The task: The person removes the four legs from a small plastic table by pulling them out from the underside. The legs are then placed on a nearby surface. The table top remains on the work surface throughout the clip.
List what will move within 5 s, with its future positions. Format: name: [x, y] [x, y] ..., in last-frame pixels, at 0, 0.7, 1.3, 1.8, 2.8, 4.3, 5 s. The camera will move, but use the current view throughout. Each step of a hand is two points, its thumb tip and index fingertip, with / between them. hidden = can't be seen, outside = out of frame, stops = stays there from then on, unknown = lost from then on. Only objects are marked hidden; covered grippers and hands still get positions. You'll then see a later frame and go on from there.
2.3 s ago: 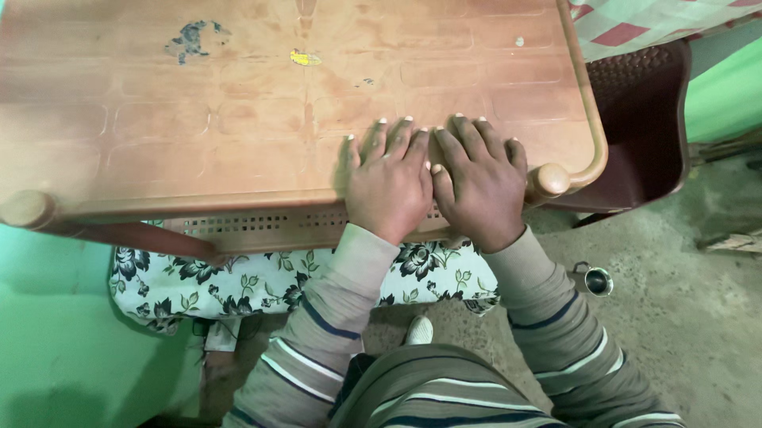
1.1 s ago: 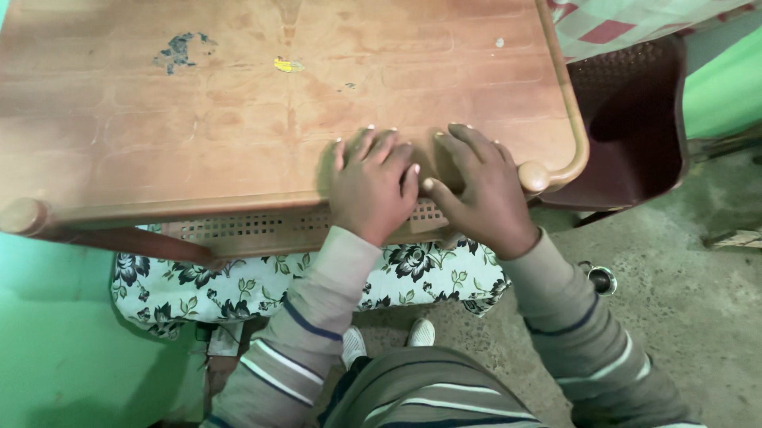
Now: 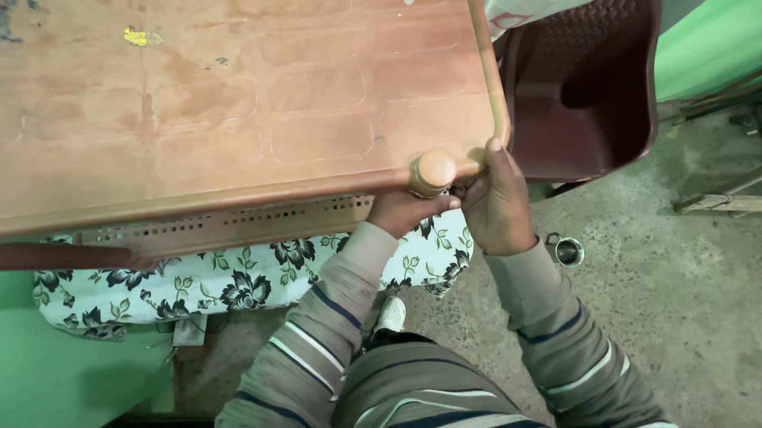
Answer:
brown plastic table leg: hidden hidden hidden [421, 205] hidden hidden [406, 218]
left hand: [454, 205]/[450, 178] [454, 185]/[442, 160] [449, 198]/[446, 173] [439, 210]/[437, 191] [415, 189]/[421, 179] [407, 186]/[407, 170] [402, 178]/[407, 165]
right hand: [501, 147]/[477, 152] [484, 138]/[474, 132] [481, 140]/[471, 132] [426, 221]/[435, 161] [404, 182]/[433, 161] [400, 173]/[432, 161] [396, 188]/[408, 169]

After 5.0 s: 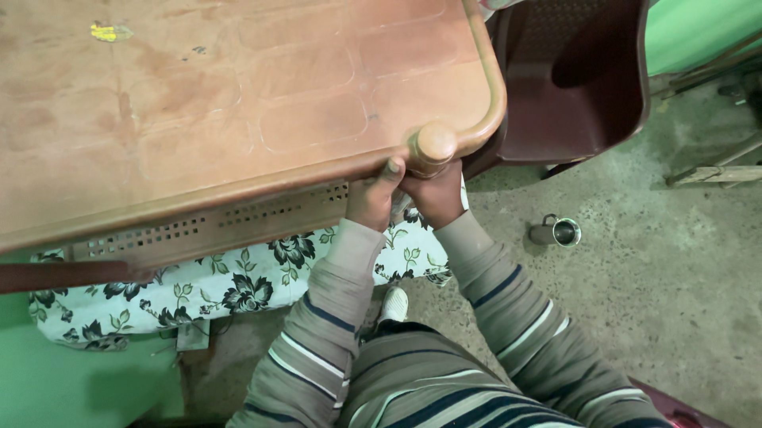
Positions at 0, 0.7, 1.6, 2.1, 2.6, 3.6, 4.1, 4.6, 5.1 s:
brown plastic table: [226, 105] [221, 97] [227, 103] [230, 94] [225, 99] [220, 73] [213, 85] [207, 83] [187, 78]
brown plastic table leg: [402, 202] hidden [402, 199] hidden hidden [414, 173] [407, 187] stops
left hand: [397, 161]/[401, 149] [401, 164]/[405, 150] [398, 155]/[402, 142] [390, 160]/[388, 140] [394, 157]/[394, 140] [370, 103]/[384, 100] [391, 150]/[389, 129] [393, 151]/[399, 136] [371, 149]/[390, 154]
right hand: [391, 172]/[402, 151] [394, 153]/[440, 134] [389, 162]/[400, 150] [389, 159]/[430, 134] [388, 146]/[428, 133] [394, 184]/[403, 159] [386, 179]/[393, 154] [389, 180]/[413, 137] [367, 228]/[376, 210]

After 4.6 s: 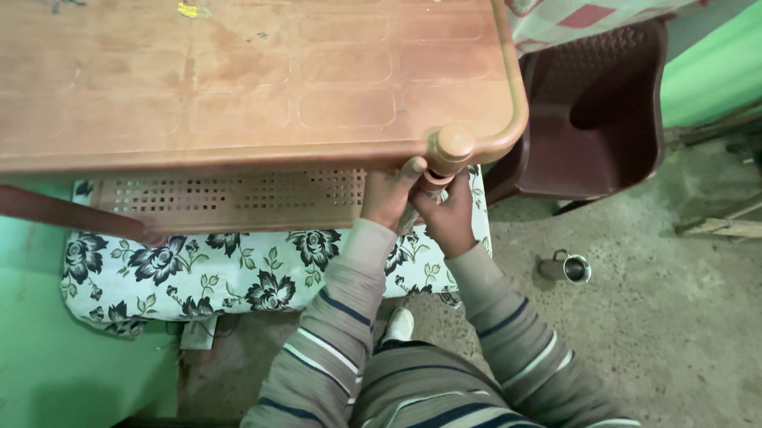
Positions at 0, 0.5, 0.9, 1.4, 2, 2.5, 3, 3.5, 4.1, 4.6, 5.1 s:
brown plastic table: [256, 83] [238, 78] [235, 64] [235, 64] [235, 64] [235, 64] [220, 60] [216, 83] [216, 93] [229, 93] [227, 88]
brown plastic table leg: [71, 214] [71, 214] [71, 214] [71, 214] [71, 214] [71, 214] [71, 214] [79, 227] [59, 241] [68, 236] [76, 231]
left hand: [420, 162]/[425, 150] [398, 159]/[414, 166] [275, 165]/[303, 172] [137, 180]/[167, 178] [28, 186]/[31, 185] [9, 195]/[15, 173] [83, 197]/[82, 165] outside/[44, 152] outside/[49, 180] [7, 207]/[54, 170] outside/[31, 153]
right hand: [412, 190]/[438, 152] [388, 231]/[399, 215] [288, 191]/[289, 184] [179, 171]/[172, 183] [30, 165]/[42, 193] [38, 162]/[28, 185] [39, 202]/[53, 180] [67, 230]/[94, 182] [26, 218]/[43, 201] [34, 209]/[45, 197] [56, 215]/[56, 187]

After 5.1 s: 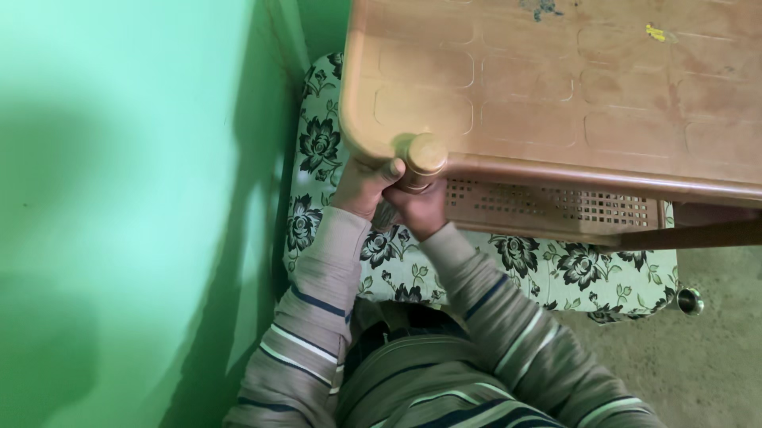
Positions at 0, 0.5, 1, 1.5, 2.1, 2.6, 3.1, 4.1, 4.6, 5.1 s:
brown plastic table: [560, 95] [569, 88] [574, 87] [582, 84] [578, 82] [608, 84] [608, 84] [608, 84] [712, 97] [721, 112]
brown plastic table leg: [396, 204] [405, 204] [410, 201] [415, 199] [411, 188] [405, 187] stops
left hand: [399, 164]/[400, 129] [393, 161]/[390, 119] [395, 155]/[394, 129] [396, 159]/[394, 130] [418, 172]/[417, 158] [451, 191]/[405, 173] [579, 200]/[561, 184] [694, 230]/[688, 221] outside outside
right hand: [386, 187]/[395, 162] [387, 195]/[392, 173] [384, 194]/[390, 168] [388, 197]/[399, 167] [402, 194]/[420, 160] [441, 186]/[449, 158] [566, 205]/[562, 186] [694, 247]/[704, 232] outside outside

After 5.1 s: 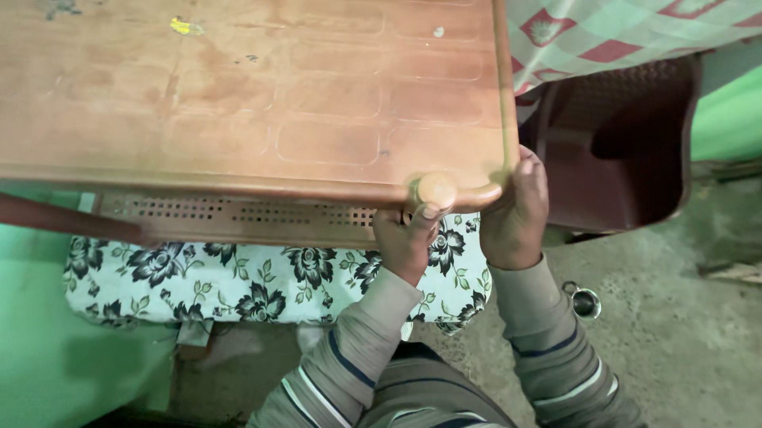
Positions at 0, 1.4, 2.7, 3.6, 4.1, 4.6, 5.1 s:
brown plastic table: [256, 101] [284, 147] [280, 194] [290, 211] [300, 190] [296, 187] [273, 188]
left hand: [431, 210]/[435, 208] [358, 249]/[376, 251] [251, 300]/[270, 290] [362, 382]/[356, 337] [338, 331]/[312, 312] [311, 334]/[295, 313] [240, 351]/[220, 318]
right hand: [532, 161]/[511, 144] [462, 283]/[479, 256] [405, 303]/[392, 301] [449, 247]/[416, 226] [461, 165]/[434, 148] [454, 181]/[438, 177] [431, 219]/[419, 210]

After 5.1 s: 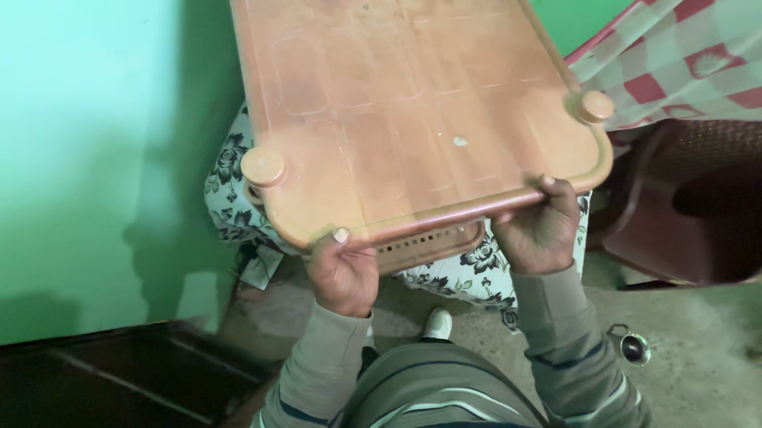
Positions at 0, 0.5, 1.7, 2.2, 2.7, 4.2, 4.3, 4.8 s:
brown plastic table: [411, 109] [385, 95] [397, 103] [388, 117] [383, 126] [397, 117] [401, 116] [411, 119]
left hand: [339, 236]/[330, 204] [284, 206]/[291, 168] [255, 158]/[268, 113] [240, 161]/[257, 121] [336, 204]/[341, 188] [490, 269]/[483, 234] [497, 267]/[480, 227] [487, 254]/[474, 209]
right hand: [548, 181]/[537, 171] [511, 193]/[504, 189] [489, 226]/[486, 218] [463, 240]/[459, 242] [423, 248]/[394, 233] [600, 202]/[591, 181] [581, 192]/[567, 168] [561, 188]/[546, 159]

